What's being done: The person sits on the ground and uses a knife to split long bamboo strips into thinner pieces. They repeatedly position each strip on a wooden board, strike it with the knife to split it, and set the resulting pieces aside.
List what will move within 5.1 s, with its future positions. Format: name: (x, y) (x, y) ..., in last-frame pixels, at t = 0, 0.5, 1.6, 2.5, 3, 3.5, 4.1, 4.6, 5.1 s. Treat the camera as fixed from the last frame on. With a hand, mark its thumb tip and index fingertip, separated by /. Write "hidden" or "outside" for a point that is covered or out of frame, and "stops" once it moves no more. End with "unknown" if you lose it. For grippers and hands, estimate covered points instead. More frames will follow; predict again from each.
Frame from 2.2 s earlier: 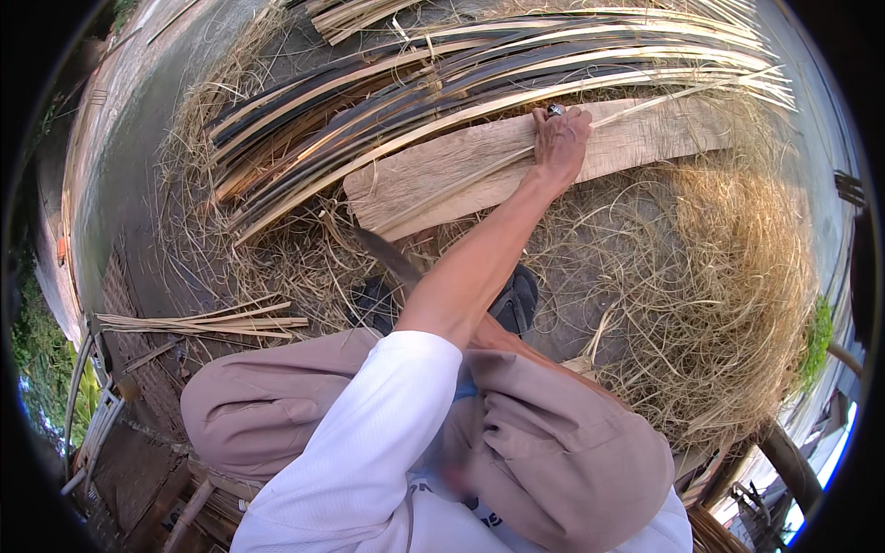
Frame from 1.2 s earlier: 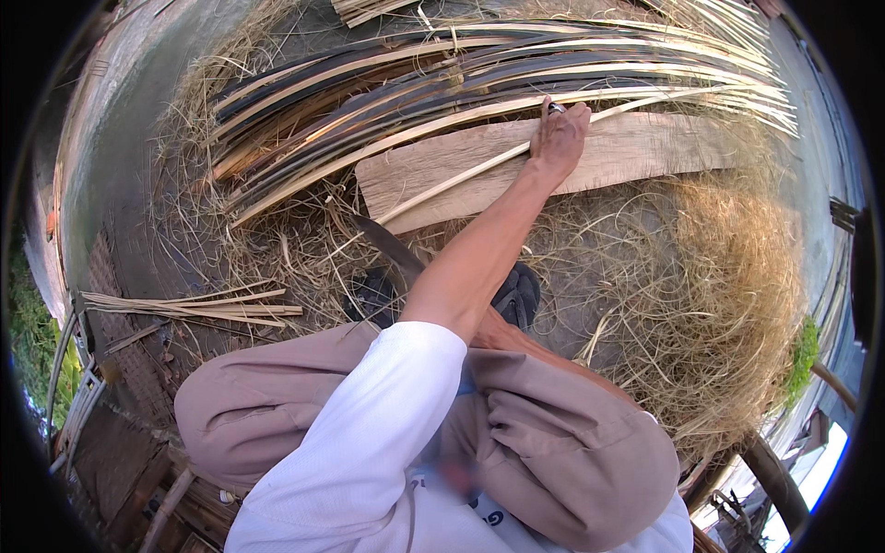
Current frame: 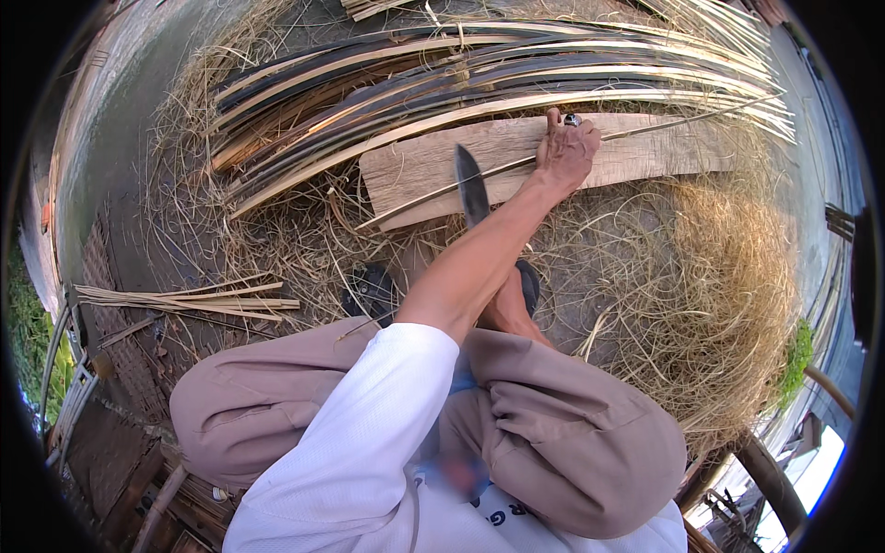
large steel knife: (473, 194) (393, 251) (457, 193) (606, 214) (623, 220) (659, 219) (474, 270) (704, 259) (657, 201)
long thin bamboo strip: (531, 160) (527, 159) (517, 155) (526, 212) (526, 212) (526, 212) (526, 212) (569, 132) (567, 191)
wisp of thin bamboo shavings: hidden hidden hidden hidden (394, 304) (154, 203) hidden hidden hidden
left hand: (584, 143)/(587, 148) (594, 142)/(585, 142) (577, 133)/(582, 128) (434, 203)/(424, 170) (374, 309)/(390, 287) (126, 202)/(136, 198) (374, 202)/(353, 179) (358, 158)/(345, 174) (384, 239)/(373, 249)
right hand: (474, 257)/(473, 249) (459, 267)/(460, 257) (467, 259)/(472, 252) (581, 244)/(580, 256) (604, 251)/(603, 262) (634, 248)/(632, 257) (546, 294)/(543, 267) (683, 280)/(674, 286) (632, 250)/(630, 252)

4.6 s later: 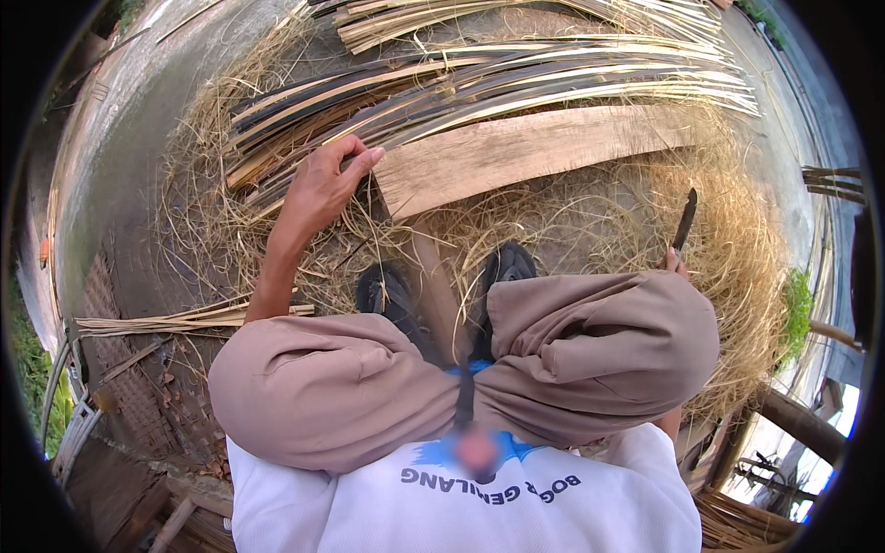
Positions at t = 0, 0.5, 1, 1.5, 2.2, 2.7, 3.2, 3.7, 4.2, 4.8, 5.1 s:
large steel knife: (684, 227) (627, 174) (538, 169) (504, 204) (612, 141) (452, 220) (599, 150) (525, 157) (618, 138) (557, 155) (632, 147)
long thin bamboo strip: (532, 93) (544, 156) (559, 152) (553, 143) (515, 169) (527, 144) (525, 157) (515, 156) (511, 164) (517, 164) (510, 177)
left hand: (374, 151)/(360, 170) (394, 232)/(384, 244) (401, 227)/(388, 253) (392, 222)/(374, 250) (277, 301)/(271, 323) (371, 239)/(358, 251) (330, 274)/(320, 286) (355, 247)/(345, 252) (320, 275)/(314, 293) (320, 292)/(311, 302) (316, 294)/(313, 285)
right hand: (669, 250)/(662, 258) (614, 220)/(613, 225) (535, 218)/(553, 230) (530, 241)/(551, 247) (612, 172)/(622, 196) (493, 250)/(519, 248) (590, 191)/(604, 210) (540, 201)/(560, 217) (612, 163)/(622, 191) (581, 184)/(599, 205) (623, 168)/(627, 196)

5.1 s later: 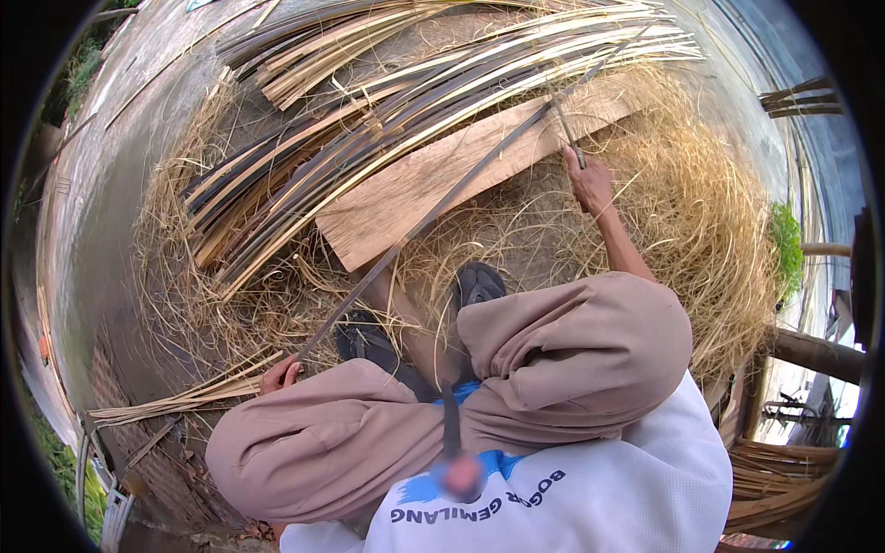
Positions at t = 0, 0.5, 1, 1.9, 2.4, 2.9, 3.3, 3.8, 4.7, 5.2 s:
large steel knife: (567, 130) (501, 164) (458, 214) (667, 259) (500, 172) (488, 166) (548, 137) (449, 211) (476, 179) (451, 216)
long thin bamboo strip: (445, 202) (458, 178) (446, 204) (466, 164) (458, 185) (452, 191) (445, 204) (457, 184) (450, 196) (448, 186)
left hand: (299, 358)/(295, 350) (343, 306)/(342, 290) (301, 355)/(302, 345) (345, 295)/(343, 317) (338, 312)/(333, 327) (305, 363)/(304, 377) (308, 362)/(309, 380) (350, 304)/(344, 327) (339, 310)/(340, 318) (329, 319)/(324, 337)
right hand: (563, 154)/(575, 180) (507, 216)/(530, 228) (507, 216)/(531, 220) (629, 264)/(604, 278) (503, 224)/(527, 229) (518, 197)/(542, 206) (553, 168)/(562, 194) (488, 246)/(510, 247) (489, 220)/(510, 233) (489, 237)/(513, 241)

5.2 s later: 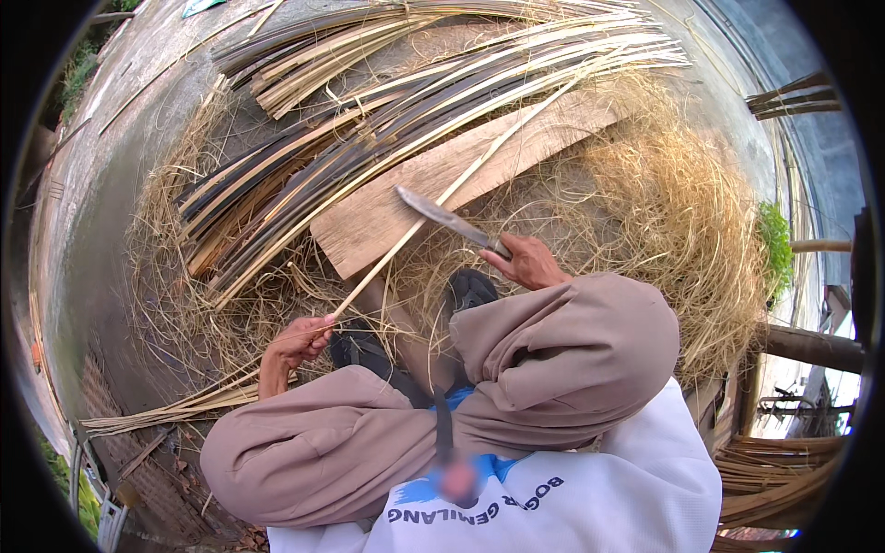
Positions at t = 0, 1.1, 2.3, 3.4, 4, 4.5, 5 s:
large steel knife: (452, 221) (554, 149) (520, 135) (424, 254) (502, 164) (511, 153) (446, 204)
long thin bamboo strip: (449, 192) (425, 220) (430, 216) (443, 199) (429, 217) (444, 202) (450, 192)
left hand: (328, 320)/(322, 338) (279, 380)/(277, 396) (296, 378)/(294, 377) (338, 325)/(337, 309) (333, 341)/(329, 322) (354, 306)/(364, 316) (337, 323)/(336, 333)
right hand: (489, 243)/(512, 248) (549, 188)/(565, 205) (529, 170)/(546, 191) (471, 265)/(494, 261) (524, 204)/(542, 219) (526, 182)/(547, 197) (476, 238)/(496, 249)

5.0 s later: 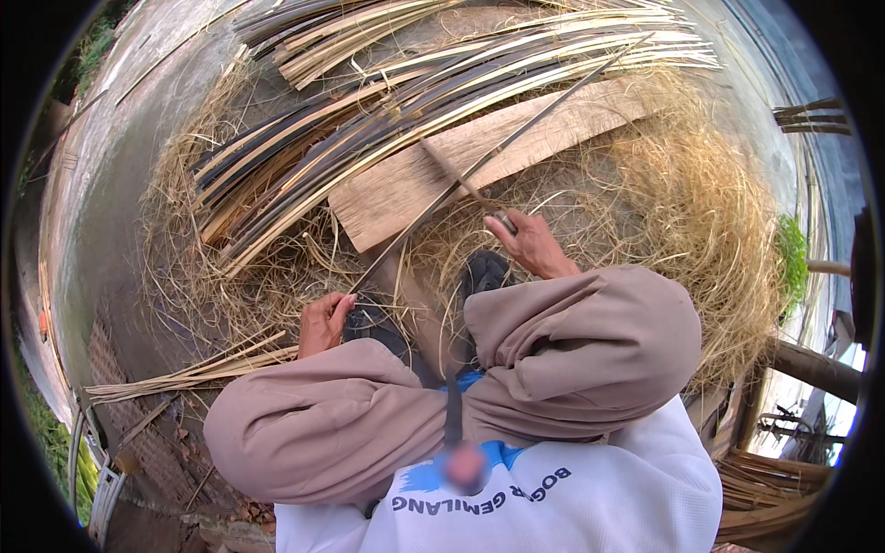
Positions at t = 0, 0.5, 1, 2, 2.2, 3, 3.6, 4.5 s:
large steel knife: (466, 184) (482, 202) (615, 112) (480, 179) (560, 133) (461, 214) (574, 128) (560, 145)
long thin bamboo strip: (470, 171) (457, 182) (432, 205) (444, 206) (427, 217) (441, 206) (414, 227) (433, 208)
left hand: (348, 298)/(346, 309) (334, 315)/(331, 321) (297, 364)/(296, 359) (305, 343)/(302, 326) (288, 379)/(283, 364) (370, 278)/(368, 266) (299, 335)/(301, 330) (359, 289)/(348, 297)
right hand: (495, 220)/(514, 232) (511, 237)/(535, 235) (603, 134)/(614, 161) (516, 200)/(540, 210) (563, 165)/(580, 185) (496, 239)/(519, 247) (576, 156)/(589, 177) (555, 186)/(572, 202)

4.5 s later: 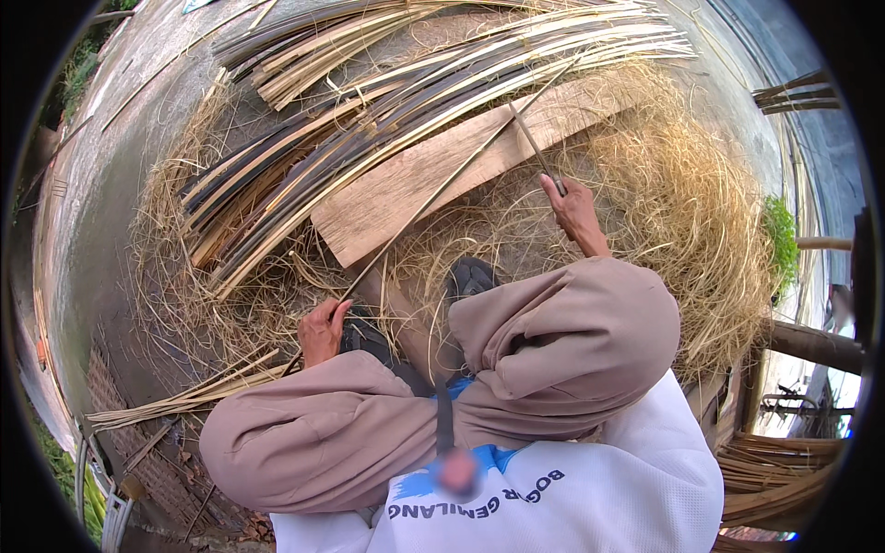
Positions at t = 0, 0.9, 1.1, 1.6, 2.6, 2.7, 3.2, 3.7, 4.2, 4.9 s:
large steel knife: (535, 148) (575, 135) (528, 146) (481, 157) (466, 196) (523, 144) (456, 184) (558, 117) (563, 131) (475, 153)
long thin bamboo strip: (413, 220) (376, 262) (373, 263) (403, 213) (405, 221) (381, 238) (388, 230) (393, 242) (400, 242) (382, 247)
left hand: (347, 304)/(337, 313) (284, 369)/(278, 361) (277, 381)/(270, 370) (331, 307)/(327, 285) (282, 354)/(279, 342) (271, 371)/(267, 361) (355, 272)/(349, 276) (340, 289)/(341, 312) (346, 295)/(344, 315) (336, 300)/(331, 310)
right hand: (533, 189)/(551, 203) (575, 159)/(590, 181) (554, 167)/(574, 183) (502, 188)/(527, 194) (504, 210)/(529, 218) (521, 184)/(543, 199) (479, 219)/(500, 231) (554, 148)/(568, 167) (556, 158)/(567, 182) (504, 179)/(525, 194)

